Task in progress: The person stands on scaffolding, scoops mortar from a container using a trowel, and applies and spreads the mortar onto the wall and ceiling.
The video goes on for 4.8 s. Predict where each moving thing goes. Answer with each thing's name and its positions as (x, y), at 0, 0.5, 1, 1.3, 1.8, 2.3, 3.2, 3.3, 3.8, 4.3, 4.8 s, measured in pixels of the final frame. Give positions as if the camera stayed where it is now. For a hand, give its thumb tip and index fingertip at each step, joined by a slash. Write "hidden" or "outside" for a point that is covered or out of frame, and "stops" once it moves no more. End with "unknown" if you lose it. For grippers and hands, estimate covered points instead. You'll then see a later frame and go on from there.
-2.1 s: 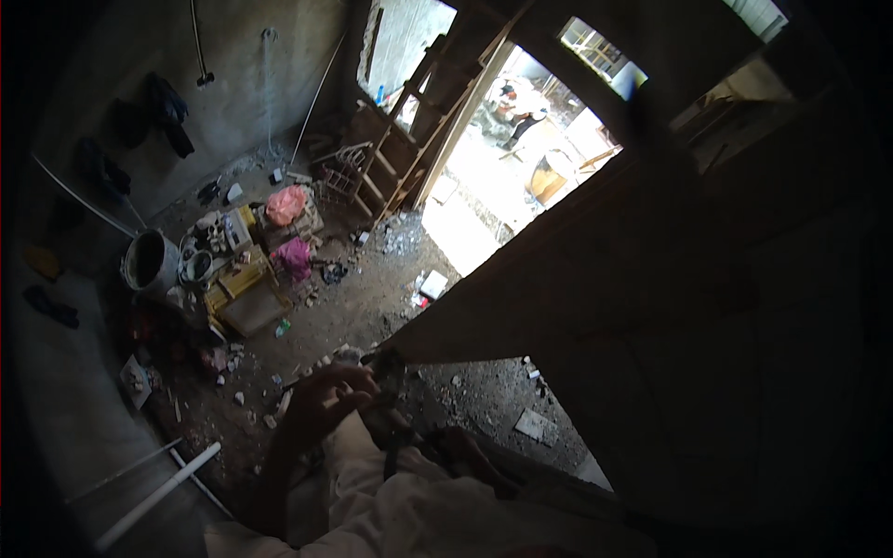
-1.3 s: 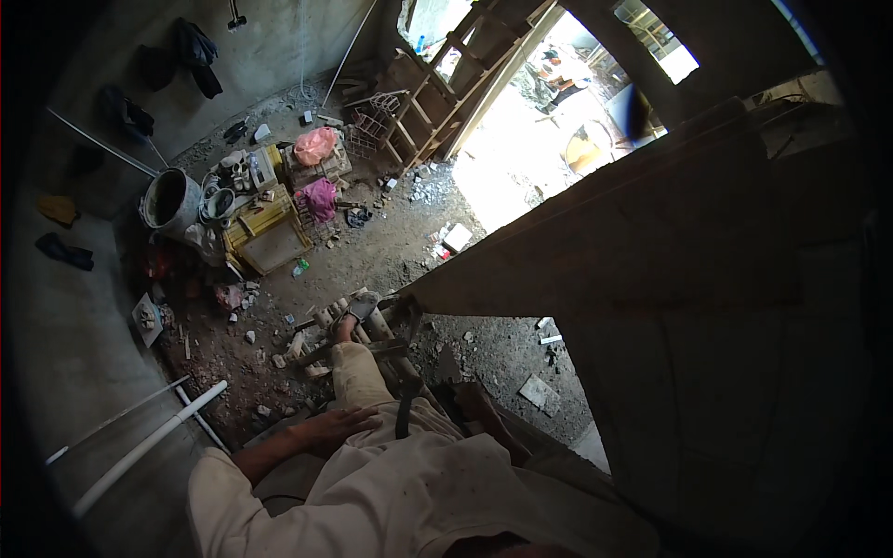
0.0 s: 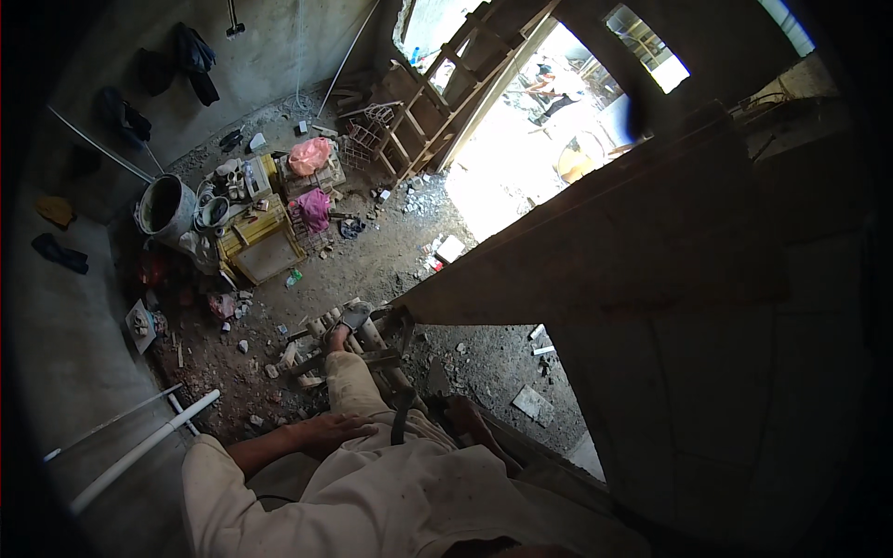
left hand: (346, 459)/(375, 428) (347, 458)/(376, 427) (347, 459)/(376, 428) (347, 455)/(377, 427) (349, 456)/(377, 428) (347, 459)/(374, 427) (347, 453)/(376, 426) (346, 453)/(376, 426) (348, 456)/(378, 427) (349, 452)/(378, 428) (354, 440)/(379, 414)

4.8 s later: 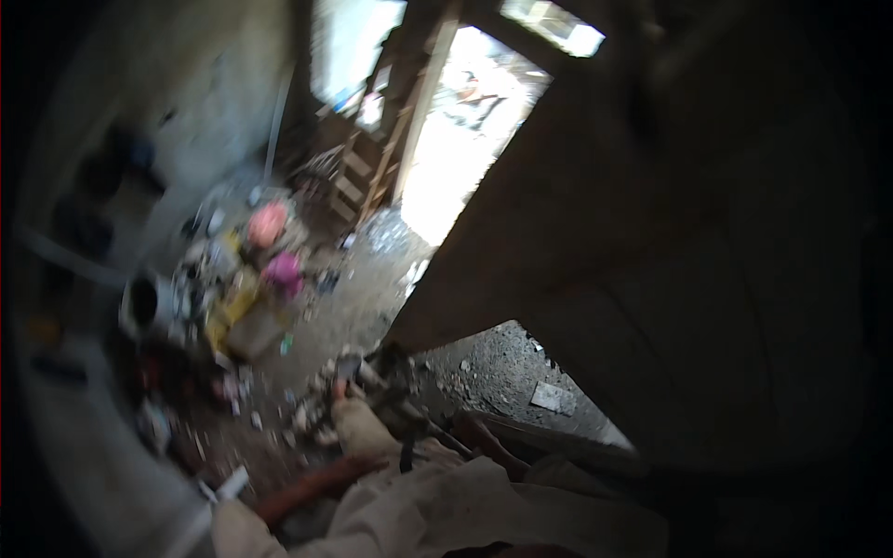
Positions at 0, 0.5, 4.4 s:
left hand: (373, 478)/(389, 447) (399, 412)/(423, 390) unknown
right hand: (451, 425)/(449, 415) (490, 450)/(491, 447) (477, 444)/(486, 427)

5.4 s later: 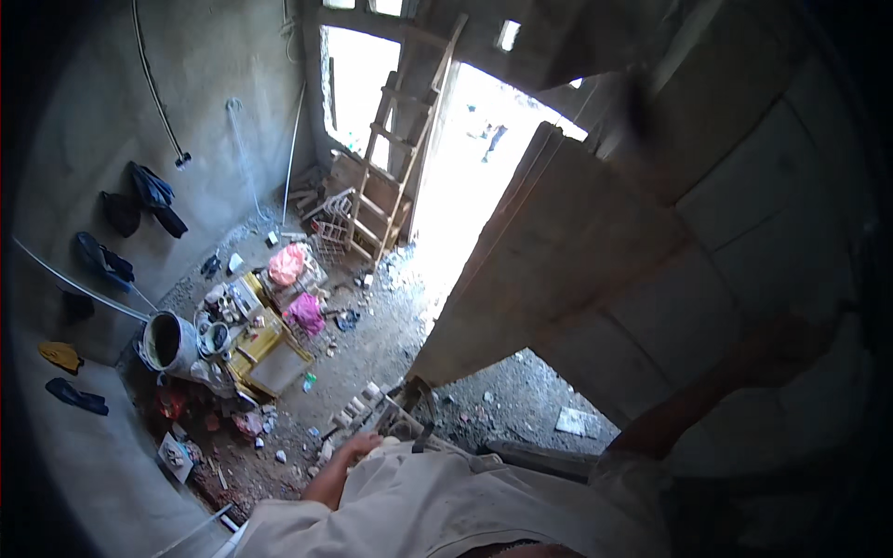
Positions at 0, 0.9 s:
right hand: (784, 299)/(805, 317) (833, 240)/(848, 255)

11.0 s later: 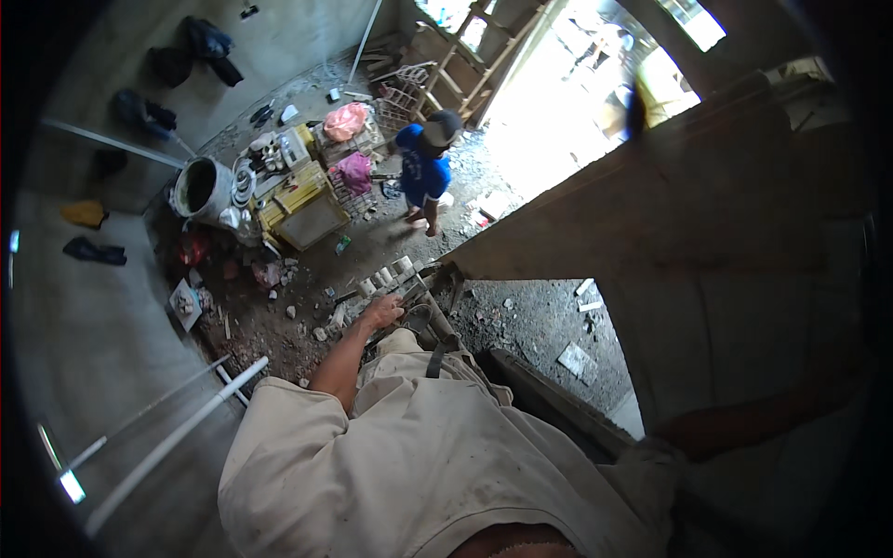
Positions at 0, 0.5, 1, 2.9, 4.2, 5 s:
pointed steel trowel: hidden (455, 263) (500, 315) (447, 288) (415, 262) (388, 268)
left hand: (402, 308)/(399, 294) (414, 356)/(401, 342) (414, 387)/(389, 374) (419, 413)/(401, 411) (473, 396)/(445, 399) (438, 384)/(428, 393)

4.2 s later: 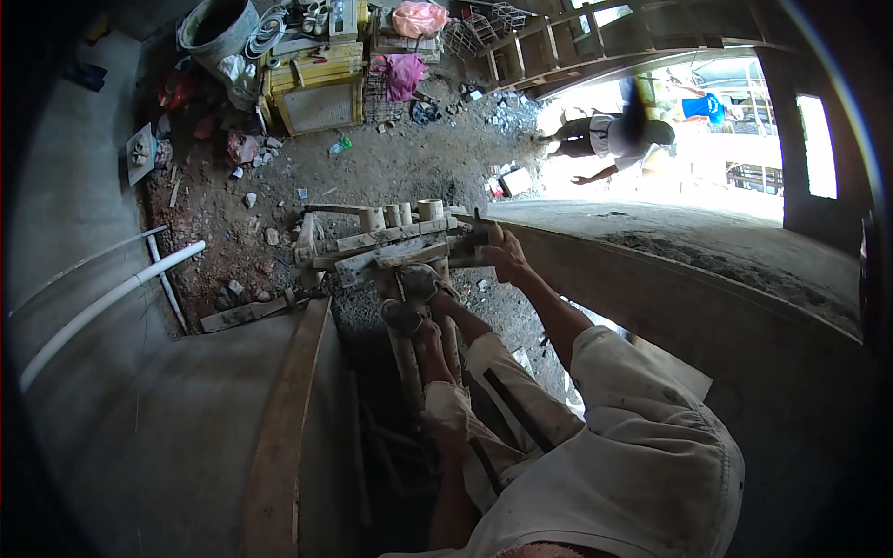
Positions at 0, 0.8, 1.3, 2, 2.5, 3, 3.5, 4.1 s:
pointed steel trowel: (473, 220) (425, 206) (413, 176) (381, 195) (378, 199) (373, 186) (364, 131) (371, 112)
bucket of mortar: hidden hidden (392, 162) (392, 162) (392, 162) (392, 162) (361, 139) (358, 162)
left hand: (467, 415)/(428, 406) (436, 395)/(416, 398) (437, 394)/(418, 397) (437, 396)/(418, 400) (438, 393)/(420, 398) (434, 395)/(415, 400) (431, 395)/(411, 401) (434, 384)/(410, 390)
right hand: (486, 245)/(496, 235) (452, 252)/(460, 239) (448, 221)/(455, 207) (424, 221)/(426, 206) (420, 219)/(423, 207) (421, 176)/(408, 172) (416, 123)/(402, 110) (428, 123)/(412, 105)

